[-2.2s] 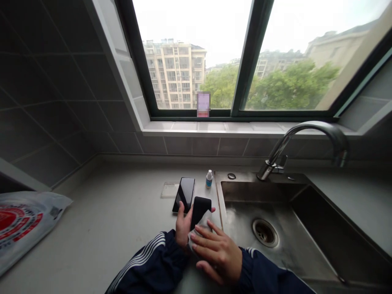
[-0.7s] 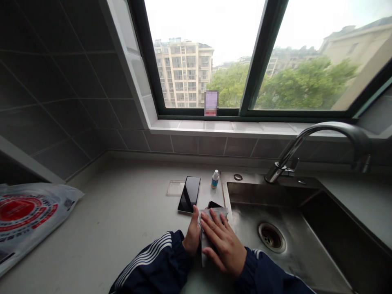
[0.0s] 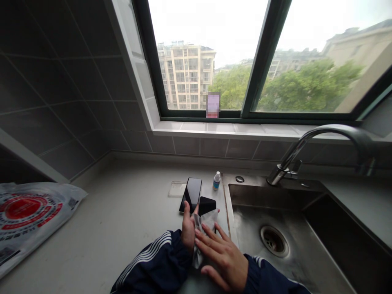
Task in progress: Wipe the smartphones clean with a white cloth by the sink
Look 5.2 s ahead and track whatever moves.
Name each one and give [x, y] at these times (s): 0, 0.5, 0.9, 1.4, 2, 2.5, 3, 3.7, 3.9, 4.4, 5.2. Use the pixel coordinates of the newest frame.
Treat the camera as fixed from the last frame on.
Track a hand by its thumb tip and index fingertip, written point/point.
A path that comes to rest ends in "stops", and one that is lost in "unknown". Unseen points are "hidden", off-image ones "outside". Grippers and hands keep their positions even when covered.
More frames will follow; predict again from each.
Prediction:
pink smartphone: [206, 220] [204, 219] [204, 219] [202, 216] [205, 221] [209, 231] [206, 223] [214, 243] [215, 246] [216, 248] [214, 243]
white cleaning cloth: [205, 234] [203, 235] [205, 235] [208, 232] [206, 233] [213, 227] [207, 228] [215, 223] [217, 224] [221, 227] [219, 224]
left hand: [189, 201]/[207, 200] [193, 200]/[213, 202] [203, 213]/[205, 197] [202, 216]/[202, 195] [195, 202]/[207, 197] [197, 207]/[221, 206] [188, 202]/[205, 197] [203, 212]/[221, 206] [206, 214]/[223, 211] [206, 211]/[227, 213] [205, 212]/[211, 202]
right hand: [204, 269]/[195, 240] [210, 253]/[204, 247] [215, 242]/[212, 236] [227, 224]/[224, 230] [206, 255]/[202, 225] [208, 245]/[206, 219] [205, 258]/[201, 227] [214, 236]/[213, 211] [219, 230]/[216, 212] [227, 220]/[223, 210] [226, 222]/[222, 208]

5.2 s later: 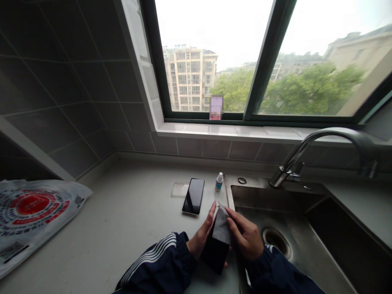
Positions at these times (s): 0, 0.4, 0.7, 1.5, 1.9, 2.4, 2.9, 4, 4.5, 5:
pink smartphone: [217, 243] [212, 225] [213, 220] [216, 227] [211, 229] [207, 218] [210, 224] [204, 217] stops
white cleaning cloth: [222, 224] [229, 221] [230, 217] [227, 207] [219, 208] [209, 224] [206, 224] [202, 239] stops
left hand: [208, 211]/[215, 202] [204, 212]/[205, 194] [223, 236]/[212, 201] [226, 243]/[216, 205] [209, 220]/[214, 203] [190, 200]/[215, 204] [196, 202]/[218, 206] [189, 199]/[209, 198] [187, 199]/[211, 200] [187, 199]/[204, 196]
right hand: [229, 222]/[225, 209] [236, 211]/[231, 208] [239, 209]/[235, 206] [229, 236]/[227, 212] [220, 244]/[217, 217] [213, 268]/[200, 247] [211, 252]/[205, 226] [210, 263]/[199, 243] [214, 253]/[207, 251] [215, 254]/[209, 248]

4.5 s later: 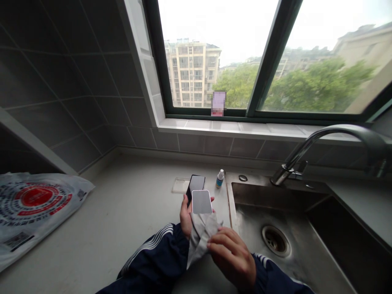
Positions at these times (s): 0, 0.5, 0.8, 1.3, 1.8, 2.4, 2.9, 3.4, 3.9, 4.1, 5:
pink smartphone: [203, 213] [204, 213] [207, 215] [203, 215] [201, 216] [204, 219] [206, 221] [205, 219] [204, 219] [204, 216] [202, 215]
white cleaning cloth: [203, 235] [205, 234] [206, 238] [205, 237] [205, 241] [207, 244] [208, 242] [207, 235] [208, 234] [207, 232] [202, 231]
left hand: [187, 195]/[212, 197] [187, 195]/[205, 193] [190, 196]/[206, 192] [188, 197]/[200, 193] [187, 200]/[195, 195] [195, 206]/[197, 199] [196, 207]/[199, 199] [191, 200]/[200, 196] [190, 197]/[202, 194] stops
right hand: [213, 249]/[206, 246] [214, 249]/[209, 243] [214, 242]/[212, 234] [213, 247]/[206, 234] [211, 248]/[206, 230] [210, 243]/[205, 228] [210, 240]/[206, 222] [208, 247]/[205, 224] [209, 251]/[204, 236] [209, 248]/[203, 234] [210, 245]/[204, 230]

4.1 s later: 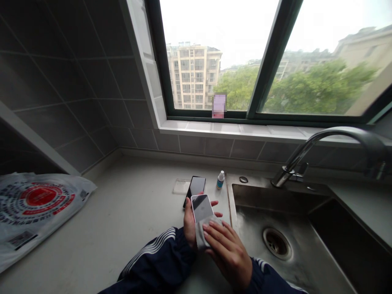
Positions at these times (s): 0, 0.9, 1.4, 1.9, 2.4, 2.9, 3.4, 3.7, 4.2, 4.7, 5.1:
pink smartphone: [205, 217] [202, 216] [205, 220] [208, 225] [205, 223] [206, 224] [209, 229] [207, 225] [215, 235] [215, 247] [211, 235]
white cleaning cloth: [207, 234] [203, 232] [206, 232] [208, 234] [208, 228] [211, 223] [216, 221] [217, 221] [218, 223] [216, 224] [211, 222]
left hand: [189, 197]/[204, 193] [188, 197]/[202, 193] [191, 199]/[205, 196] [197, 202]/[209, 198] [193, 200]/[205, 195] [192, 200]/[206, 195] [198, 204]/[208, 199] [193, 200]/[206, 196] [200, 204]/[221, 203] [205, 207]/[228, 211] [197, 202]/[215, 206]
right hand: [209, 249]/[203, 235] [210, 246]/[204, 231] [207, 249]/[200, 230] [209, 242]/[207, 219] [220, 235]/[211, 228] [212, 243]/[206, 224] [217, 235]/[215, 214] [216, 236]/[212, 216] [214, 240]/[212, 216] [213, 241]/[206, 224] [210, 251]/[203, 228]

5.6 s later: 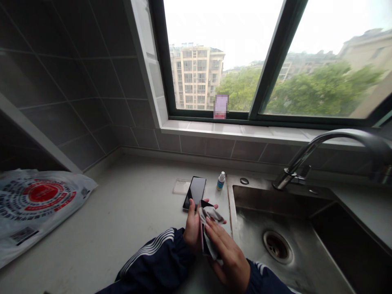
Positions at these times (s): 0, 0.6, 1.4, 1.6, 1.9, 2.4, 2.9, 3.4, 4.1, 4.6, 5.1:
pink smartphone: [209, 228] [227, 215] [219, 221] [220, 222] [215, 219] [201, 209] [210, 224] [214, 229] stops
white cleaning cloth: [212, 225] [225, 224] [242, 222] [242, 222] [218, 241] [225, 227] [237, 218] [244, 223] [219, 232] [219, 227] [219, 226]
left hand: [192, 198]/[208, 200] [208, 208]/[210, 198] [220, 240]/[220, 204] [222, 242]/[220, 206] [214, 230]/[215, 203] [189, 196]/[207, 195] [197, 203]/[223, 213] [202, 204]/[229, 220] [206, 204]/[228, 216] [206, 205]/[226, 213] [207, 205]/[223, 221]
right hand: [214, 253]/[206, 228] [231, 220]/[228, 211] [232, 214]/[223, 212] [232, 214]/[224, 213] [231, 215]/[221, 213] [228, 219]/[226, 219] [239, 215]/[241, 216] [247, 208]/[248, 210] [222, 243]/[214, 235] [221, 235]/[213, 221] [218, 239]/[212, 231]

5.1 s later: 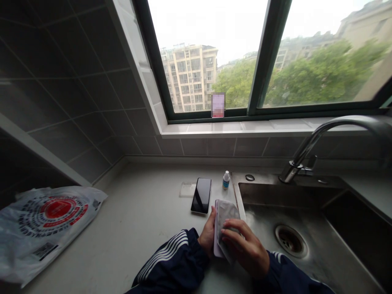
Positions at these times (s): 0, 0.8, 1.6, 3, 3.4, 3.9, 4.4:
pink smartphone: [224, 229] [223, 230] [221, 227] [222, 231] [225, 243] [224, 237] [218, 227]
white cleaning cloth: [228, 226] [226, 229] [226, 228] [224, 231] [227, 225] [230, 228] [217, 238]
left hand: [214, 207]/[231, 221] [213, 206]/[236, 213] [211, 205]/[233, 213] [213, 207]/[236, 212] [216, 211]/[234, 209] [212, 206]/[237, 212] [202, 204]/[230, 216]
right hand: [229, 239]/[221, 232] [227, 241]/[220, 219] [226, 244]/[218, 224] [224, 243]/[217, 220] [227, 234]/[222, 211] [229, 233]/[223, 214] [221, 262]/[209, 242]

